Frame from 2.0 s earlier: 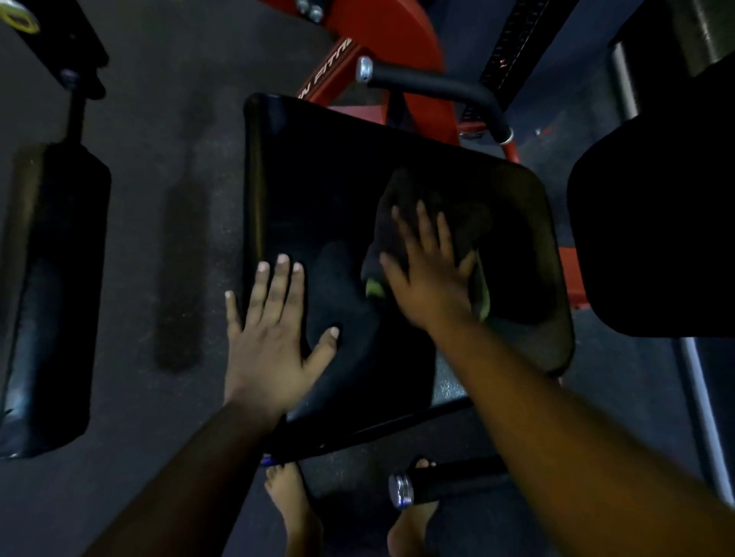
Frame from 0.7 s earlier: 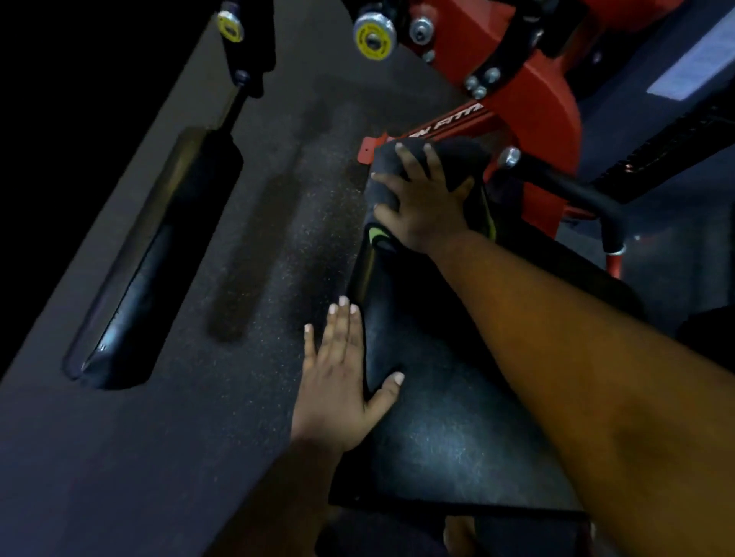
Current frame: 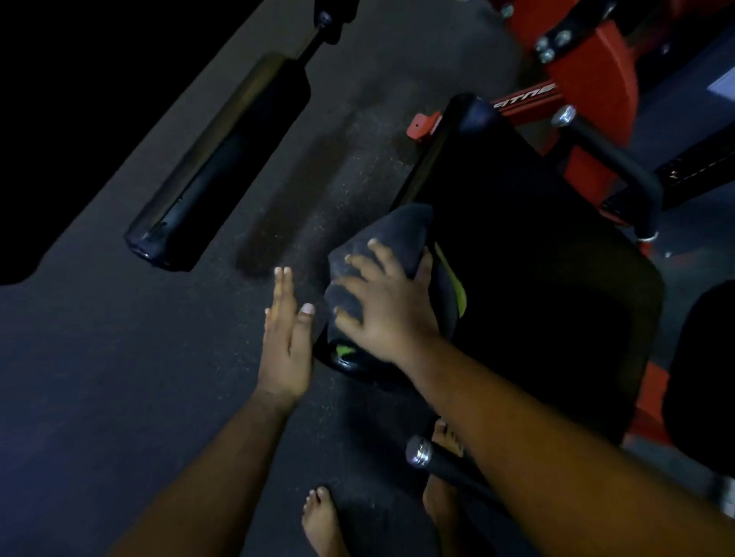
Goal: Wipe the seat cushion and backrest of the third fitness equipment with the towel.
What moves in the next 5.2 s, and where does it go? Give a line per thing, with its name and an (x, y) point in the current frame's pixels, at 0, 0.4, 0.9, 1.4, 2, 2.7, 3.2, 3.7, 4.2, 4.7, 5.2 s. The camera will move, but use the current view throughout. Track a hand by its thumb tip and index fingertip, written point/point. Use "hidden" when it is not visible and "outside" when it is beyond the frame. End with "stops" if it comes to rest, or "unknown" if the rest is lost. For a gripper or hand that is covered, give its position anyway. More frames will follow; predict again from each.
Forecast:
gray and green towel: (388, 276) (468, 355) (533, 401) (699, 473) hidden hidden hidden hidden hidden outside outside
left hand: (305, 304)/(286, 269) (407, 359)/(393, 289) (488, 404)/(486, 338) (718, 541)/(660, 471) unknown
right hand: (339, 307)/(341, 276) (407, 382)/(437, 314) (506, 448)/(525, 384) (681, 537)/(710, 456) unknown

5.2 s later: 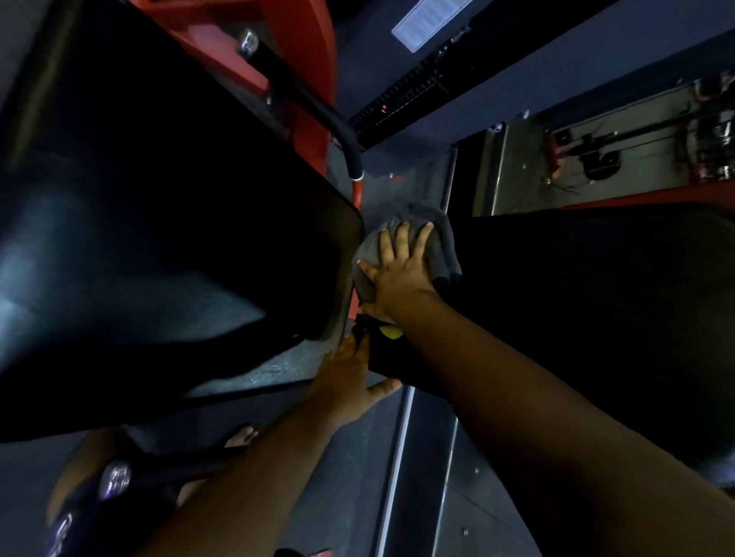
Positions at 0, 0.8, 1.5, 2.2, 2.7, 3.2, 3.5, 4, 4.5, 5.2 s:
gray and green towel: (407, 262) (676, 339) (454, 298) (484, 348) (729, 389) outside (727, 331) outside outside hidden
left hand: (400, 379)/(371, 322) (507, 424)/(473, 338) (411, 402)/(378, 341) (433, 426)/(387, 336) (574, 429)/(571, 311) (573, 433)/(566, 308) (572, 427)/(569, 304) (564, 499)/(555, 358) outside unknown
right hand: (363, 300)/(367, 251) (576, 377)/(588, 293) (397, 341)/(397, 282) (448, 404)/(435, 345) (624, 428)/(693, 337) (660, 450)/outside (663, 348)/outside (653, 467)/(700, 395) outside unknown

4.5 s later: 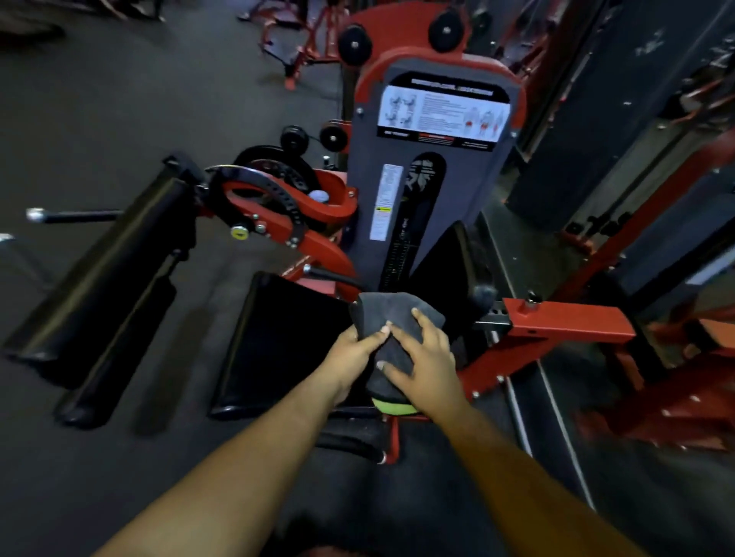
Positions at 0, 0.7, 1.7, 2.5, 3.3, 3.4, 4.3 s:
gray and green towel: (393, 345) (130, 366) (145, 228) (165, 203) (107, 271) (89, 288) outside
left hand: (391, 327)/(395, 324) (116, 335)/(127, 324) (112, 256)/(97, 232) (111, 253)/(102, 234) (27, 296)/(30, 272) (9, 303)/(21, 281) outside
right hand: (378, 363)/(388, 323) (149, 330)/(192, 323) (136, 209)/(169, 193) (149, 197)/(165, 177) (82, 284)/(103, 252) (66, 302)/(87, 266) outside

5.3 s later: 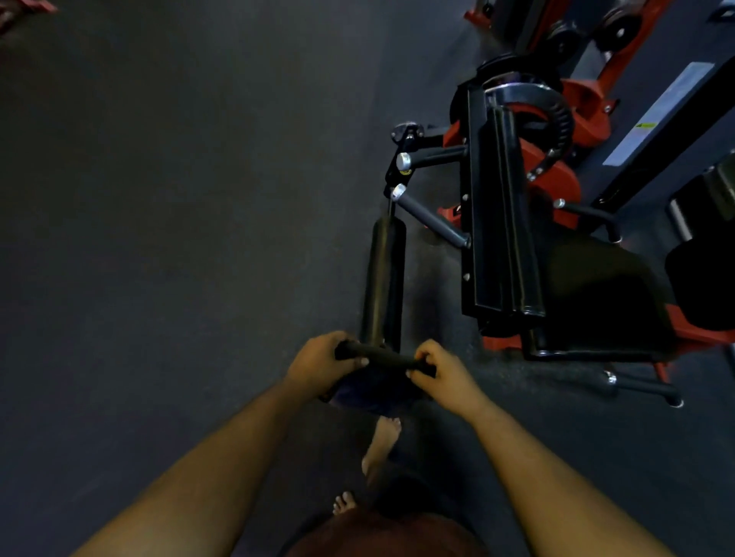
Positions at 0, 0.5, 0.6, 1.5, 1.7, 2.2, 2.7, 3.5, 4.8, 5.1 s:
gray and green towel: (379, 377) (386, 337) (385, 328) (381, 277) (381, 277) (382, 257) (386, 247) (387, 252) (380, 312) (386, 252)
left hand: (365, 361)/(354, 351) (370, 315)/(362, 317) (370, 307)/(363, 304) (367, 273)/(362, 272) (364, 271)/(360, 272) (369, 261)/(368, 264) (371, 265)/(370, 271) (370, 247)/(370, 254) (368, 254)/(372, 267) (367, 255)/(369, 265)
right hand: (410, 376)/(417, 366) (399, 324)/(412, 320) (399, 312)/(417, 303) (369, 271)/(389, 254) (361, 289)/(385, 267) (364, 262)/(388, 242) (375, 251)/(383, 228) (380, 266)/(387, 240) (383, 313)/(395, 293) (384, 248)/(395, 229)

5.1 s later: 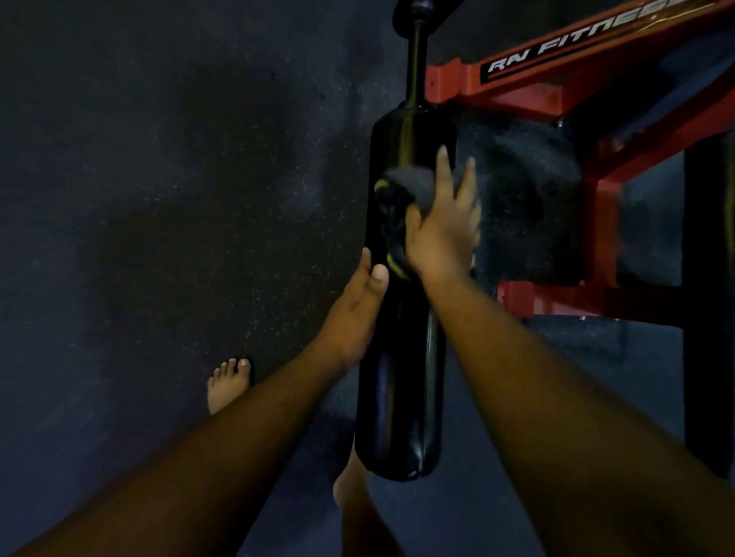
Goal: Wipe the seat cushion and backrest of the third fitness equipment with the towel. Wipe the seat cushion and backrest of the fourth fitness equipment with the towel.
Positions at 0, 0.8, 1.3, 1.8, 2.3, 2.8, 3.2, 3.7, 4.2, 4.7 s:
gray and green towel: (413, 216) (409, 223) (426, 174) (407, 414) outside hidden hidden hidden hidden hidden
left hand: (392, 264)/(370, 249) (391, 273)/(373, 268) (401, 252)/(370, 242) (405, 361)/(362, 329) outside unknown
right hand: (411, 204)/(445, 152) (401, 239)/(407, 184) (428, 167)/(454, 122) (399, 420)/(412, 359) outside/(431, 531) unknown

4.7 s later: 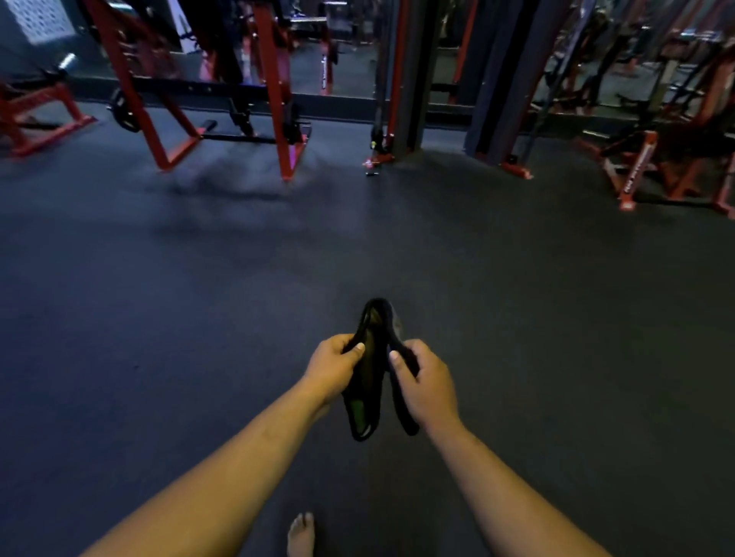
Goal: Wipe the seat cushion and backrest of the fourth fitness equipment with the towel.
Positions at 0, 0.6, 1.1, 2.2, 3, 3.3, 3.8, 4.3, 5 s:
gray and green towel: (379, 368) (314, 244) (334, 178) (325, 96) (325, 80) (340, 66) (356, 54) (349, 50) (342, 43)
left hand: (361, 343)/(370, 342) (311, 237)/(318, 226) (316, 167)/(313, 170) (310, 77)/(313, 78) (330, 69)/(329, 70) (333, 57)/(327, 56) (346, 51)/(353, 60) (342, 47)/(343, 54) (336, 41)/(335, 46)
right hand: (394, 353)/(397, 352) (332, 241)/(330, 250) (348, 165)/(351, 170) (340, 82)/(344, 89) (332, 75)/(337, 69) (343, 61)/(343, 59) (361, 46)/(359, 44) (356, 43)/(355, 43) (345, 35)/(345, 36)

